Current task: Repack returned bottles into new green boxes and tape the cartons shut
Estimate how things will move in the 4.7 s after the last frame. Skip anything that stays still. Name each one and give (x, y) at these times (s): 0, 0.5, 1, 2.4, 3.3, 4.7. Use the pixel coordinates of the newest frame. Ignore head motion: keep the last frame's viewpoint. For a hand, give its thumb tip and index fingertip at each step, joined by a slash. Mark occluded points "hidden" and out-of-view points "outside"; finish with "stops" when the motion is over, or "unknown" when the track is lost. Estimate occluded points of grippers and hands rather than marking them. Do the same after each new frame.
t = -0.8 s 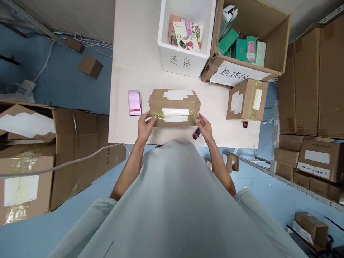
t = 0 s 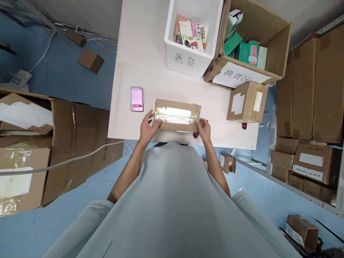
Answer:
long taped cardboard carton: (177, 116) (190, 116) (173, 113) (182, 121) (174, 114) (184, 113)
left hand: (161, 119)/(153, 109) (187, 126)/(187, 114) (154, 113)/(154, 110) (162, 118)/(162, 116) (160, 111)/(157, 100) (219, 121)/(216, 115)
right hand: (198, 119)/(198, 119) (210, 123)/(209, 122) (187, 119)/(187, 113) (200, 124)/(200, 126) (206, 121)/(207, 121) (222, 121)/(228, 121)

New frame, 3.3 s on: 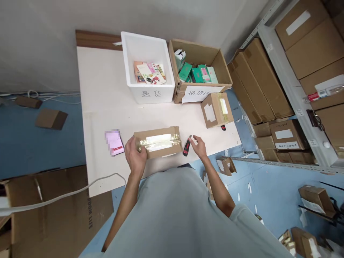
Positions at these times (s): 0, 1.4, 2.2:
long taped cardboard carton: (158, 143) (167, 139) (159, 143)
left hand: (143, 145)/(137, 136) (201, 133)/(196, 128) (139, 149)/(138, 143)
right hand: (190, 138)/(191, 136) (204, 131)/(210, 128) (185, 145)/(194, 137)

